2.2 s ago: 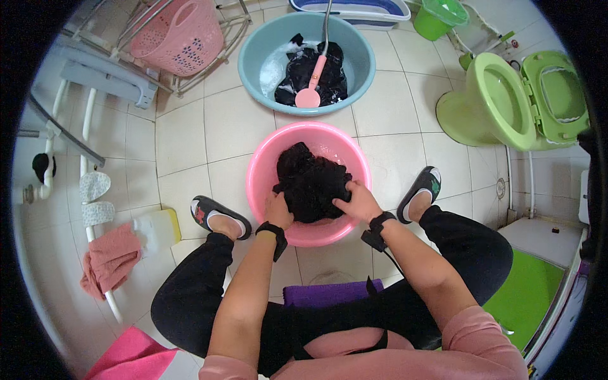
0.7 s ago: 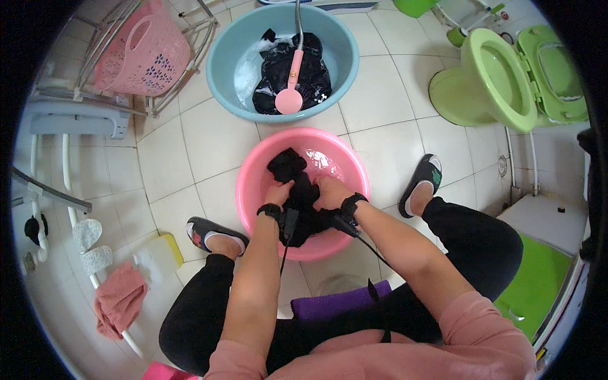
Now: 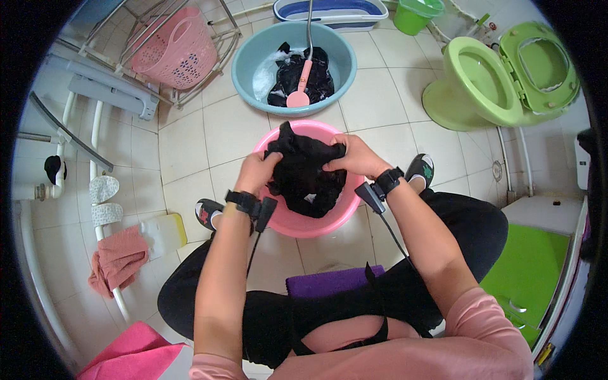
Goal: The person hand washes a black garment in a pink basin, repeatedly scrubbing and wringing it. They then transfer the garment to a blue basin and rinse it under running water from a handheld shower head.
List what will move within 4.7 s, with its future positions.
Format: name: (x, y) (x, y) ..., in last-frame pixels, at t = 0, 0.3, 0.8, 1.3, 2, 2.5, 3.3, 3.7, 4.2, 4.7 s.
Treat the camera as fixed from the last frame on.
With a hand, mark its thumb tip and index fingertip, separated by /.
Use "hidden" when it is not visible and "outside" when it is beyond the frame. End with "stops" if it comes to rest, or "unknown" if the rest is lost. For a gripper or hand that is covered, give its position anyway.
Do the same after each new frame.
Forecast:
black garment: (306, 174) (310, 182) (309, 185) (307, 183) (306, 176) (308, 173) (306, 180) (296, 181) (280, 170) (317, 169)
left hand: (278, 155)/(278, 163) (296, 190)/(272, 170) (303, 206)/(300, 178) (303, 201)/(298, 174) (294, 176)/(292, 168) (320, 208)/(296, 168) (291, 199)/(279, 178) (272, 190)/(274, 175) (239, 194)/(237, 178) (292, 197)/(283, 186)
right hand: (326, 170)/(330, 157) (331, 190)/(330, 170) (317, 201)/(312, 178) (318, 192)/(315, 174) (325, 186)/(323, 174) (324, 192)/(314, 167) (327, 194)/(332, 176) (304, 194)/(309, 179) (257, 201)/(257, 184) (293, 182)/(293, 174)

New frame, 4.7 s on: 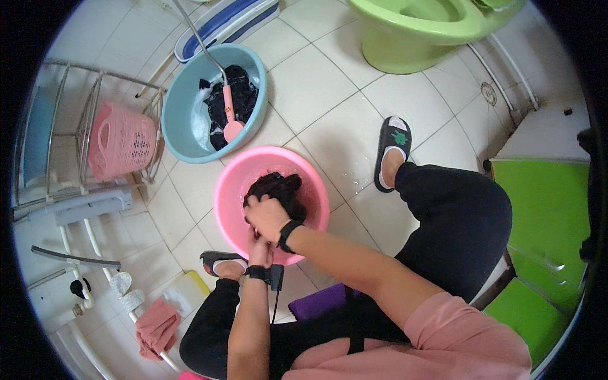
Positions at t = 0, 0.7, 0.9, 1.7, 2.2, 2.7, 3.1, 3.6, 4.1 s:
black garment: (280, 193) (279, 201) (279, 201) (276, 208) (289, 213) (293, 213) (281, 207) (288, 210) (276, 199)
left hand: (268, 230)/(260, 220) (299, 236)/(271, 199) (299, 231)/(273, 197) (259, 198)/(263, 195) (298, 244)/(272, 208) (289, 221)/(276, 199) (286, 233)/(264, 202) (298, 226)/(278, 203) (274, 207)/(258, 187)
right hand: (257, 221)/(255, 213) (296, 215)/(276, 198) (295, 211)/(278, 197) (274, 197)/(273, 176) (309, 224)/(294, 203) (303, 208)/(293, 187) (299, 221)/(285, 191) (300, 213)/(284, 196) (285, 200)/(283, 176)

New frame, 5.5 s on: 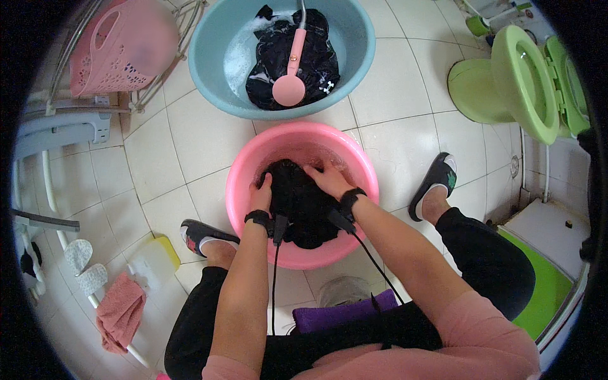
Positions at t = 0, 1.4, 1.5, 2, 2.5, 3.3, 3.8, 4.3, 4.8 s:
black garment: (300, 201) (307, 195) (310, 195) (309, 190) (304, 191) (307, 217) (318, 245) (327, 269) (321, 239)
left hand: (269, 173)/(263, 175) (306, 219)/(302, 179) (321, 235)/(304, 190) (317, 222)/(300, 179) (298, 201)/(284, 176) (281, 218)/(278, 191) (294, 253)/(287, 207) (305, 260)/(323, 224) (300, 216)/(296, 196)
right hand: (304, 166)/(317, 155) (325, 215)/(324, 187) (331, 225)/(330, 190) (329, 201)/(318, 170) (321, 194)/(320, 169) (323, 208)/(321, 189) (332, 229)/(322, 205) (349, 253)/(321, 228) (392, 187)/(380, 172)

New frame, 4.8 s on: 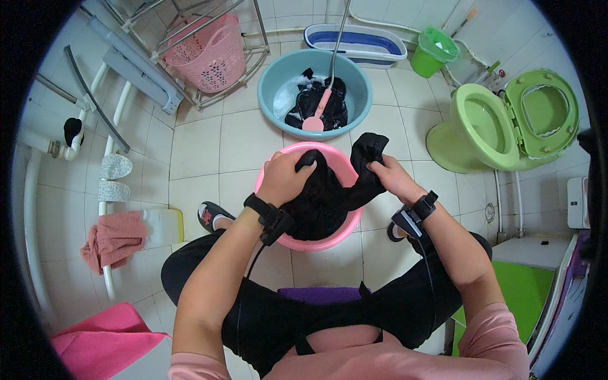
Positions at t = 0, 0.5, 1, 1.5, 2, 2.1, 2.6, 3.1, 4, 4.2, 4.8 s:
black garment: (321, 195) (331, 187) (327, 189) (357, 141) (347, 134) (331, 126) (302, 108) (290, 157) (305, 197) (307, 201) (304, 207)
left hand: (313, 166)/(313, 160) (323, 153)/(327, 158) (324, 161)/(331, 160) (350, 200)/(323, 141) (291, 143)/(290, 116) (275, 129)/(275, 98) (222, 79)/(229, 50) (226, 138)/(240, 138) (298, 212)/(281, 189) (304, 226)/(295, 202) (295, 223)/(295, 216)
right hand: (367, 165)/(362, 164) (353, 155)/(345, 143) (326, 195)/(322, 138) (396, 82)/(390, 68) (478, 91)/(467, 83) (468, 103)/(458, 93) (433, 99)/(418, 99) (380, 133)/(380, 115) (319, 198)/(329, 170) (322, 208)/(317, 180) (323, 201)/(316, 177)

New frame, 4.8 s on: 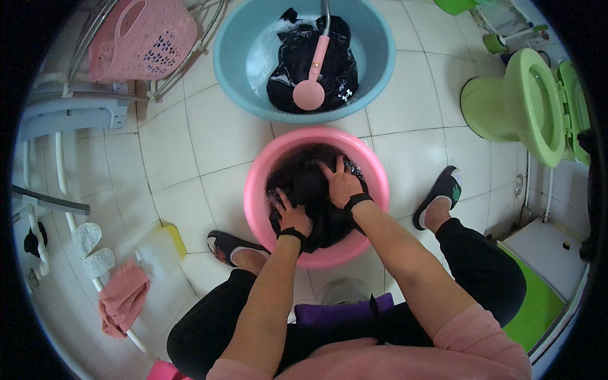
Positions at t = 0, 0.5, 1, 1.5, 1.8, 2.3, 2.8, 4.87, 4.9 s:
black garment: (312, 195) (313, 196) (312, 189) (315, 191) (312, 194) (334, 244) (356, 267) (321, 205) (320, 205)
left hand: (303, 215)/(302, 203) (314, 216)/(295, 189) (322, 232)/(314, 203) (304, 225)/(293, 204) (308, 217)/(298, 179) (312, 218)/(309, 180) (273, 214)/(270, 195) (301, 197)/(294, 180) (299, 192)/(295, 180)
right hand: (334, 186)/(323, 157) (340, 219)/(335, 178) (341, 219)/(327, 205) (338, 205)/(344, 185) (324, 174)/(340, 155) (320, 206)/(324, 216) (483, 152)/(464, 147) (324, 178)/(308, 151) (323, 176)/(309, 147)

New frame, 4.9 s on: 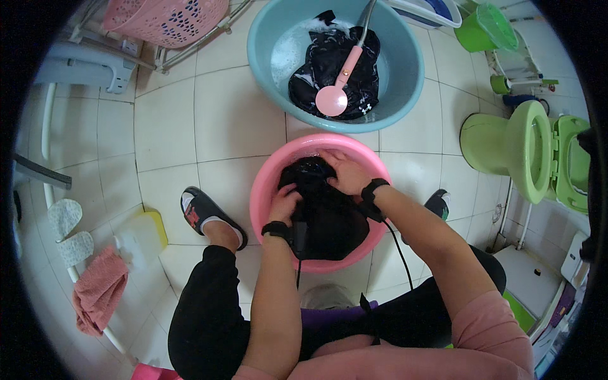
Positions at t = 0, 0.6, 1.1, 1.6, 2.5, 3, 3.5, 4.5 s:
black garment: (323, 211) (309, 203) (309, 203) (309, 203) (316, 194) (316, 198) (328, 206) (395, 348)
left hand: (300, 195)/(295, 181) (380, 188)/(393, 127) outside/(532, 336) (401, 249)/(390, 220) (323, 228)/(306, 189) (292, 201)/(272, 191) (297, 193)/(304, 186) outside/(441, 366)
right hand: (328, 182)/(318, 151) (356, 176)/(362, 155) (396, 201)/(400, 182) (366, 195)/(362, 193) (327, 215)/(317, 189) (338, 219)/(332, 200) (350, 248)/(335, 232) (407, 331)/(512, 310)

